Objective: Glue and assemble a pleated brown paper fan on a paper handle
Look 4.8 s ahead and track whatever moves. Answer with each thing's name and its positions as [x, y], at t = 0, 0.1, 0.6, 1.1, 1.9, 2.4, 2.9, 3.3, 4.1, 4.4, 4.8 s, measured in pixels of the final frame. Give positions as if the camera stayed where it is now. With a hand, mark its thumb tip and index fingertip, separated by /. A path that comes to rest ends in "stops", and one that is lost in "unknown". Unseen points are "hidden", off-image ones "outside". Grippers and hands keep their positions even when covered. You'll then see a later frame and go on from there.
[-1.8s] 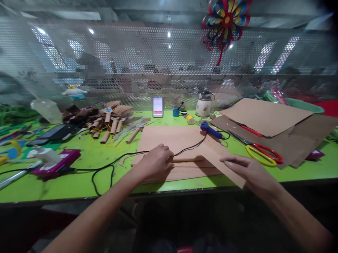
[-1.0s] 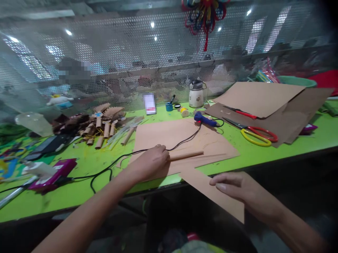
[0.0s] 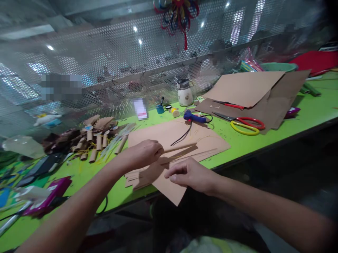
folded pleated brown paper fan: [166, 151] [167, 148] [168, 149] [164, 161] [161, 162] [165, 166] stops
brown paper strip: [167, 183] [167, 179] [173, 164] [169, 166] [169, 166] [169, 166] [169, 166] [169, 166] [167, 169] [168, 169] [165, 165]
left hand: [160, 153]/[159, 159] [161, 151]/[160, 157] [161, 151]/[159, 157] [161, 164]/[161, 168] [159, 165]/[159, 168] [161, 168]/[162, 171] [162, 169]/[162, 172] [162, 170]/[162, 170] [163, 170]/[165, 171] [163, 171]/[166, 171] [162, 171]/[166, 168]
right hand: [171, 181]/[165, 180] [169, 176]/[163, 175] [177, 165]/[172, 161] [191, 155]/[188, 159] [175, 143]/[177, 146] [186, 150]/[187, 153] [186, 146]/[195, 148] [200, 146]/[206, 148] [186, 166]/[179, 169] [186, 176]/[185, 180] [182, 172]/[180, 176]

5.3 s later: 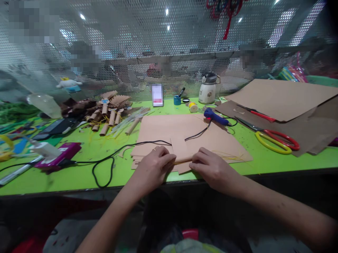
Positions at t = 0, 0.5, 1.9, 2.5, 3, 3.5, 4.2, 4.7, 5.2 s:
folded pleated brown paper fan: [176, 161] [176, 161] [180, 160] [179, 160] [177, 161] [174, 159] [176, 158] [177, 157] [178, 154]
left hand: [173, 163]/[177, 161] [173, 164]/[177, 162] [179, 161]/[182, 159] [180, 161]/[180, 160] [182, 161]/[179, 163] [178, 157]/[175, 164] [181, 158]/[176, 162] [184, 154]/[176, 159] [177, 155]/[176, 159]
right hand: [197, 167]/[191, 171] [191, 162]/[190, 169] [190, 154]/[187, 159] [187, 160]/[189, 161] [188, 160]/[188, 161] [182, 159]/[190, 164] [187, 156]/[191, 157] [184, 155]/[188, 162] [186, 151]/[187, 159]

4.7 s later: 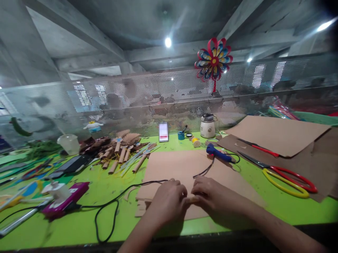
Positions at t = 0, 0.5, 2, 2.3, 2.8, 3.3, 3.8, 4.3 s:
folded pleated brown paper fan: [186, 200] [187, 196] [186, 195] [186, 196] [187, 197] [187, 196] [187, 196] [187, 175]
brown paper strip: [189, 195] [190, 192] [190, 192] [190, 193] [191, 195] [192, 194] [192, 192] [195, 174]
left hand: [193, 197]/[185, 202] [186, 198]/[185, 202] [184, 199]/[185, 201] [184, 199]/[186, 198] [184, 199]/[187, 194] [185, 199]/[187, 197] [184, 196]/[190, 194] [193, 192]/[197, 190]
right hand: [193, 199]/[198, 207] [194, 193]/[196, 203] [195, 198]/[195, 199] [195, 196]/[194, 200] [194, 197]/[193, 199] [194, 197]/[193, 200] [194, 194]/[195, 198] [198, 180]/[196, 183]

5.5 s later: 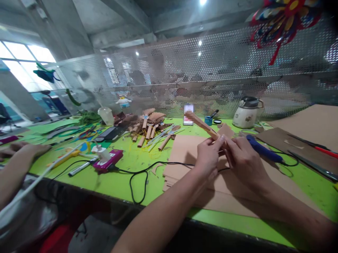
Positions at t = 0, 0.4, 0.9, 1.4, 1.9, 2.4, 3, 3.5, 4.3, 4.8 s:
brown paper strip: [225, 133] [226, 134] [226, 136] [226, 137] [225, 134] [223, 134] [216, 129] [219, 132] [222, 135] [225, 133]
left hand: [227, 135]/[226, 139] [226, 135]/[226, 139] [226, 136]/[224, 140] [225, 136]/[225, 140] [222, 134]/[222, 136] [220, 132]/[219, 135] [212, 129]/[211, 130] [217, 130]/[213, 134] [221, 133]/[215, 137] [223, 133]/[218, 135]
right hand: [225, 149]/[221, 141] [226, 150]/[224, 142] [225, 151]/[224, 148] [225, 151]/[224, 148] [225, 151]/[224, 143] [221, 151]/[228, 159] [221, 159]/[219, 155] [222, 148]/[219, 146] [226, 151]/[225, 151] [231, 150]/[227, 144]

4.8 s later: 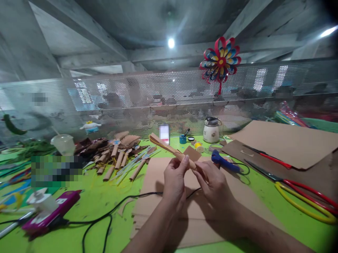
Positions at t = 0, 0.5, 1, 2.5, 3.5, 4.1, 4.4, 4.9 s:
folded pleated brown paper fan: [182, 158] [187, 156] [188, 156] [193, 162] [185, 160] [185, 155] stops
brown paper strip: [191, 156] [195, 153] [194, 154] [197, 169] [189, 158] [190, 157] [192, 160] [191, 162]
left hand: [188, 157]/[186, 159] [191, 160]/[189, 158] [191, 158]/[191, 156] [198, 164]/[198, 163] [188, 157]/[186, 156] [187, 154]/[190, 154] stops
right hand: [198, 172]/[193, 167] [200, 169]/[196, 167] [200, 169]/[196, 166] [196, 175]/[191, 157] [196, 175]/[191, 167] [197, 169]/[194, 169] [201, 168]/[197, 171] [198, 169]/[194, 171]

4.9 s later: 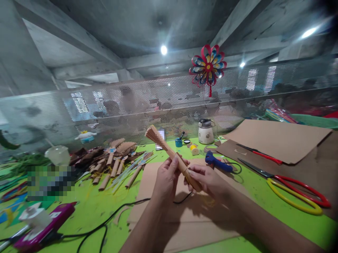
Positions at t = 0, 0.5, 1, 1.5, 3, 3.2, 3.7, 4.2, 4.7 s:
folded pleated brown paper fan: [177, 160] [188, 168] [188, 170] [186, 173] [181, 166] [182, 168] [184, 171] stops
brown paper strip: [183, 165] [191, 175] [191, 177] [188, 175] [183, 170] [184, 168] [186, 172] stops
left hand: [179, 158]/[182, 158] [189, 163]/[194, 166] [192, 163]/[197, 173] [187, 163]/[194, 171] [181, 161]/[186, 158] [182, 162]/[185, 159] [186, 161]/[188, 163] [185, 161]/[189, 164] [186, 163]/[190, 166]
right hand: [189, 172]/[186, 174] [193, 177]/[187, 159] [192, 177]/[188, 164] [194, 178]/[186, 167] [187, 183]/[186, 169] [186, 179]/[186, 171] [191, 174]/[191, 181] [192, 177]/[189, 166] [192, 183]/[186, 165]

